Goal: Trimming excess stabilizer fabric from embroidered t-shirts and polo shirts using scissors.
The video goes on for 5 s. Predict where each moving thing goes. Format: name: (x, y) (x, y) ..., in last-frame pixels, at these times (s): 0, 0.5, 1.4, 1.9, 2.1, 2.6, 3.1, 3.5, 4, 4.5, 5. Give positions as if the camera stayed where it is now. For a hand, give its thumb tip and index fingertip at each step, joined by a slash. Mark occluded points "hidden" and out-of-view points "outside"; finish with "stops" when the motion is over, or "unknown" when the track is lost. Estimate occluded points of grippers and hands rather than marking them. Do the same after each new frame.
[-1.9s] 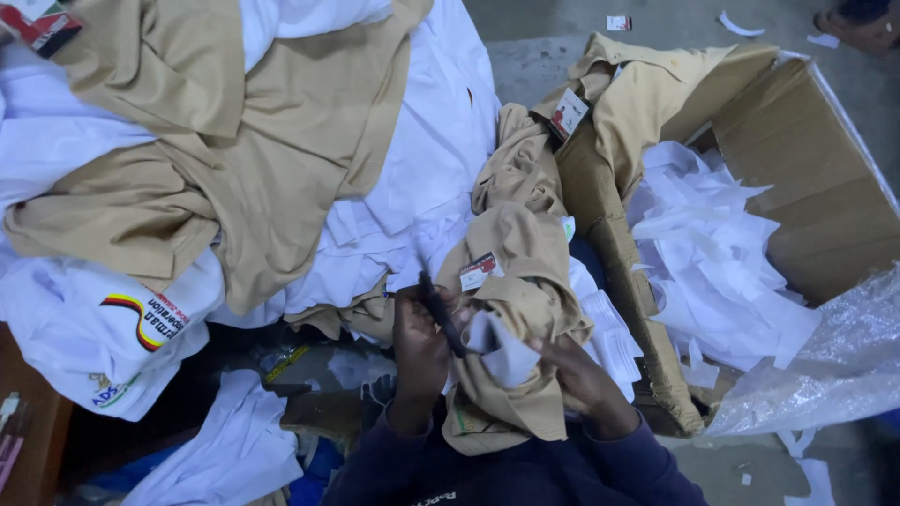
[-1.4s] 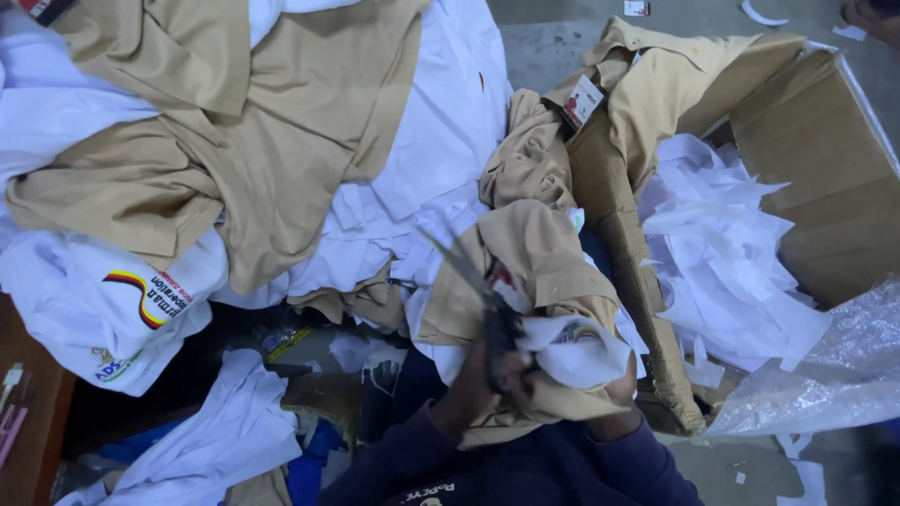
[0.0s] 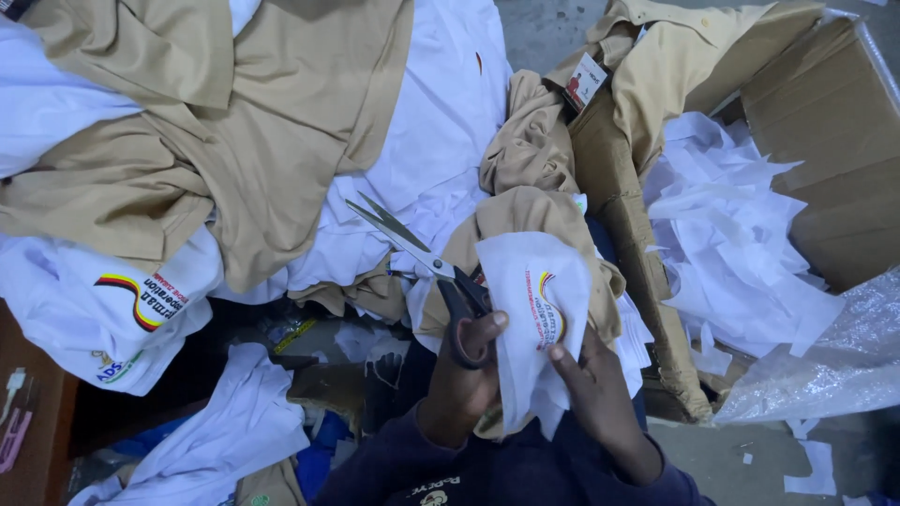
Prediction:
black-handled scissors: (440, 268) (457, 283) (473, 296) (453, 462) (468, 421) (490, 406) (509, 397) (522, 377) (535, 361) (515, 231) (490, 191)
beige polo shirt: (527, 281) (522, 285) (521, 303) (501, 298) (501, 299) (499, 293) (497, 289) (496, 284) (494, 280) (536, 299) (549, 299)
white stabilizer strip: hidden hidden (572, 351) (582, 317) (578, 325) (579, 332) (583, 343) (583, 351) (581, 346) (683, 307) (738, 271)
left hand: (505, 318)/(520, 287) (501, 334)/(504, 299) (514, 377)/(515, 371) (402, 489)/(402, 495) (436, 489)/(425, 467) (464, 461)/(453, 442) (495, 432)/(485, 416) (521, 420)/(522, 382) (527, 417)/(509, 391) (519, 284)/(503, 249) (532, 237)/(513, 225)
right hand: (550, 346)/(552, 310) (573, 357)/(566, 328) (563, 368)/(550, 358) (589, 323)/(576, 311) (577, 333)/(564, 322) (563, 357)/(551, 354) (566, 369)/(557, 376) (556, 381)/(542, 370) (548, 377)/(541, 392) (656, 325)/(663, 362) (679, 328)/(640, 331)

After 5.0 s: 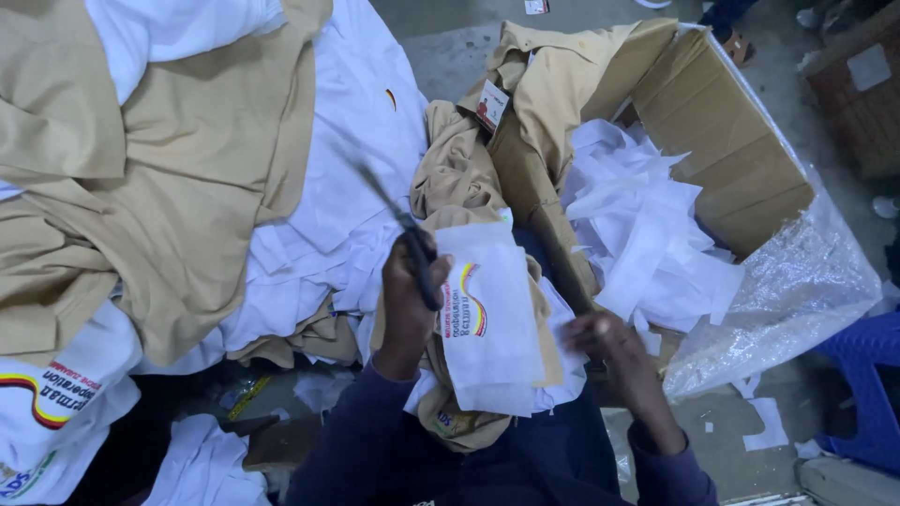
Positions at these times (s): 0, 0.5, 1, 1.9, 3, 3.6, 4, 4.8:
black-handled scissors: (405, 222) (373, 353) (369, 342) (458, 410) (461, 373) (435, 400) (436, 425) (443, 440)
beige polo shirt: (478, 316) (454, 305) (441, 307) (441, 304) (430, 306) (447, 302) (453, 297) (448, 303)
white stabilizer offcut: hidden hidden hidden (530, 277) (516, 315) (525, 343) (570, 351) (560, 359)
left hand: (452, 259)/(432, 251) (442, 394)/(434, 365) (431, 382)/(421, 367) (446, 458)/(435, 443) (460, 439)/(451, 417) (393, 421)/(387, 414) (399, 472)/(407, 437) (403, 501)/(400, 482)
right hand: (601, 321)/(571, 330) (562, 278)/(570, 274) (531, 300)/(533, 292) (523, 296)/(517, 315) (479, 368)/(487, 380) (566, 313)/(526, 316) (547, 365)/(544, 348) (528, 383)/(533, 353)

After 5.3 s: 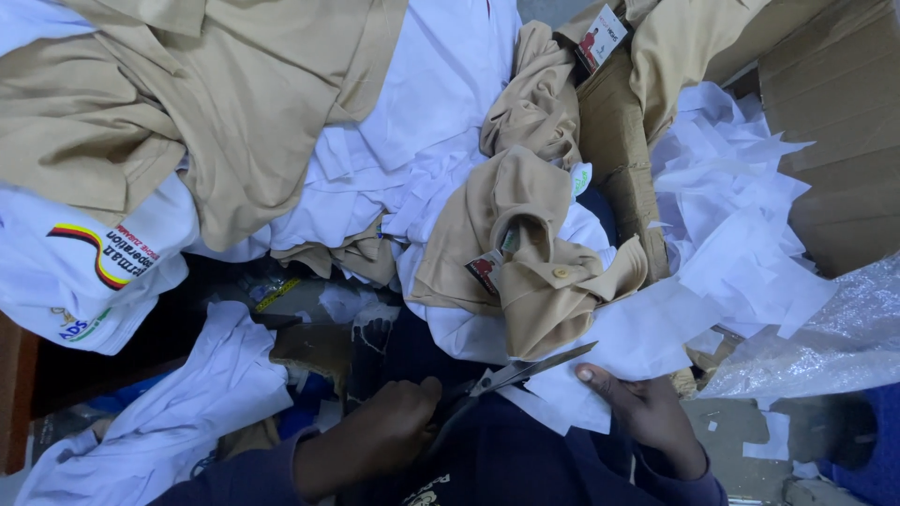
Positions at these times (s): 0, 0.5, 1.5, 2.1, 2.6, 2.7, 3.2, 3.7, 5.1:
black-handled scissors: (487, 384) (509, 379) (532, 340) (494, 315) (640, 275) (595, 248) (488, 347) (448, 372) (455, 370)
beige polo shirt: (520, 253) (514, 260) (524, 262) (530, 265) (517, 236) (511, 237) (534, 249) (541, 256) (529, 263)
white stabilizer offcut: (626, 344) (607, 359) (692, 329) (562, 411) (567, 387) (579, 367) (591, 385) (579, 390) (537, 396)
left hand: (434, 426)/(432, 416) (492, 420)/(469, 386) (497, 368)/(495, 337) (482, 368)/(477, 341) (607, 321)/(600, 255) (565, 292)/(562, 257) (464, 388)/(463, 363) (396, 394)/(402, 390) (399, 403)/(397, 395)
right hand: (583, 367)/(582, 344) (571, 390)/(562, 358) (716, 353)/(718, 332) (555, 365)/(524, 397) (563, 351)/(557, 339) (584, 339)/(577, 322) (593, 360)/(615, 375) (574, 371)/(582, 373) (516, 380)/(562, 397)

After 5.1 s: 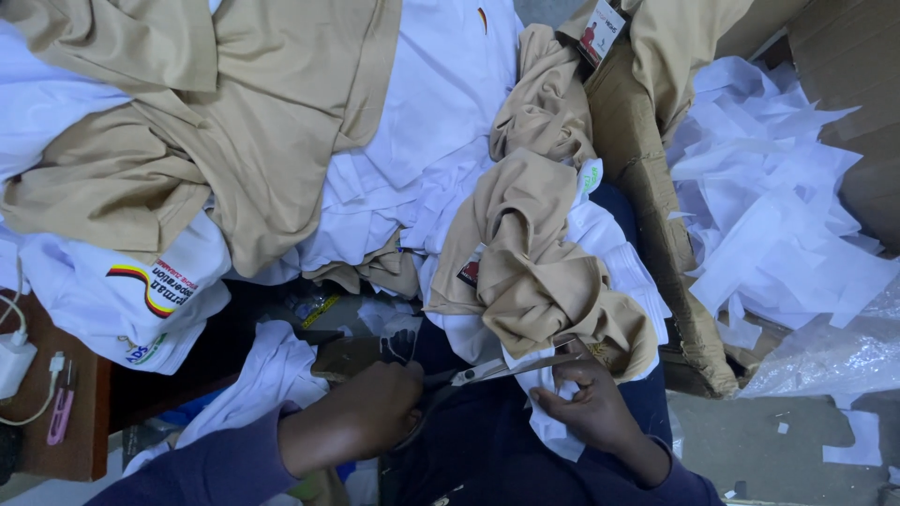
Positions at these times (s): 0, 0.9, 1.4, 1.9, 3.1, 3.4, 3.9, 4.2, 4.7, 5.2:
black-handled scissors: (467, 377) (498, 336) (507, 320) (533, 234) (380, 292) (221, 363) outside (82, 449) (546, 303) (516, 309)
beige polo shirt: (534, 267) (536, 253) (541, 263) (552, 252) (496, 305) (370, 352) outside (172, 474) stops
white embroidered shirt: (612, 260) (612, 260) (612, 260) (612, 260) (612, 260) (612, 260) (548, 295) (550, 302) (527, 305) (527, 316)
left hand: (413, 410)/(412, 403) (453, 383)/(449, 357) (498, 369)/(489, 360) (545, 281)/(533, 262) (425, 352)/(422, 308) (337, 408)/(287, 337) outside (170, 430)/(148, 434) (565, 363)/(545, 325) (524, 366)/(504, 330)
right hand: (530, 385)/(576, 401) (543, 392)/(578, 406) (808, 247)/(889, 235) (695, 279)/(669, 298) (485, 349)/(471, 312) (394, 397)/(369, 342) (631, 266)/(635, 260) (631, 301)/(656, 295) (556, 374)/(552, 346) (524, 393)/(528, 393)

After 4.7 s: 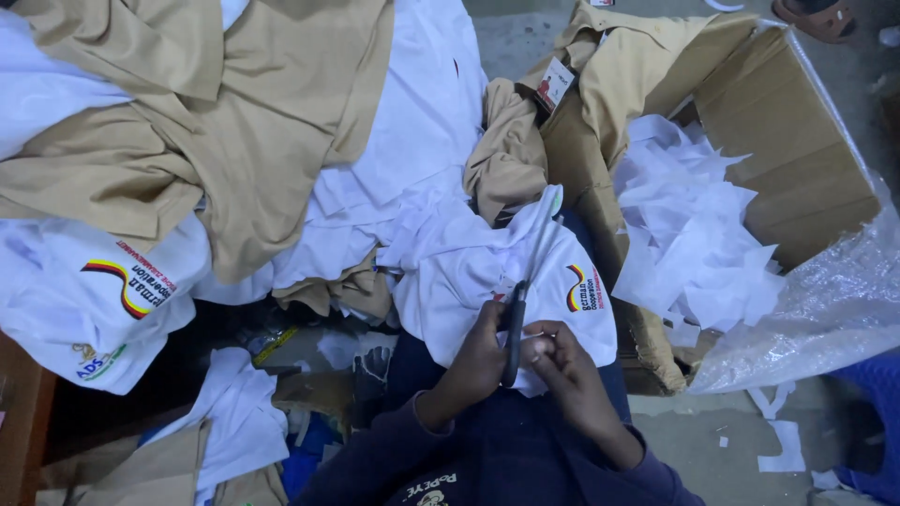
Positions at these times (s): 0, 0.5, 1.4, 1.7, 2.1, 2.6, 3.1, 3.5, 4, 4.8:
black-handled scissors: (520, 292) (494, 298) (524, 319) (525, 330) (483, 302) (500, 313) (500, 316) (480, 261) (513, 285) (489, 249)
left hand: (540, 342)/(519, 314) (504, 346)/(484, 319) (539, 385)/(530, 363) (534, 397)/(524, 374) (511, 372)/(503, 353) (519, 381)/(512, 359) (515, 386)/(507, 361) (501, 323)/(485, 303) (541, 343)/(526, 315) (512, 299)/(499, 276)
right hand: (532, 354)/(527, 331) (504, 376)/(507, 379) (538, 352)/(535, 351) (538, 346)/(525, 338) (525, 357)/(525, 334) (532, 337)/(533, 306) (546, 332)/(545, 337) (545, 383)/(524, 371) (551, 324)/(551, 295) (604, 318)/(613, 318)

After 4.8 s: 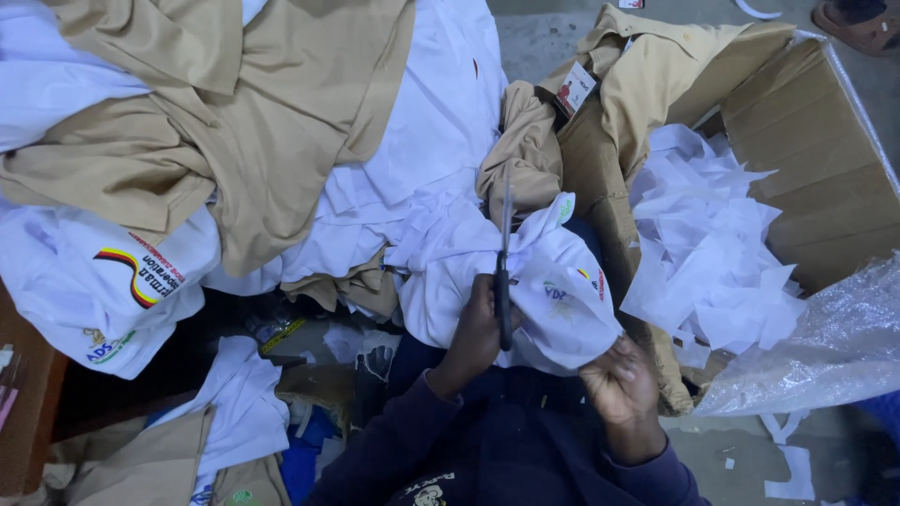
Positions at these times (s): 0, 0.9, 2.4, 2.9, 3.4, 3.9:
black-handled scissors: (502, 260) (470, 234) (504, 356) (503, 357) (516, 345) (523, 342)
white embroidered shirt: (513, 288) (530, 296) (506, 276) (499, 276) stops
left hand: (522, 313)/(510, 288) (491, 296)/(489, 282) (479, 421)/(465, 420) (488, 423)/(474, 411) (508, 398)/(494, 380) (526, 393)/(514, 389)
right hand: (615, 338)/(625, 339) (582, 333)/(573, 325) (592, 238)/(575, 245) (589, 242)/(582, 269) (558, 295)/(565, 286) (555, 315)/(559, 309)

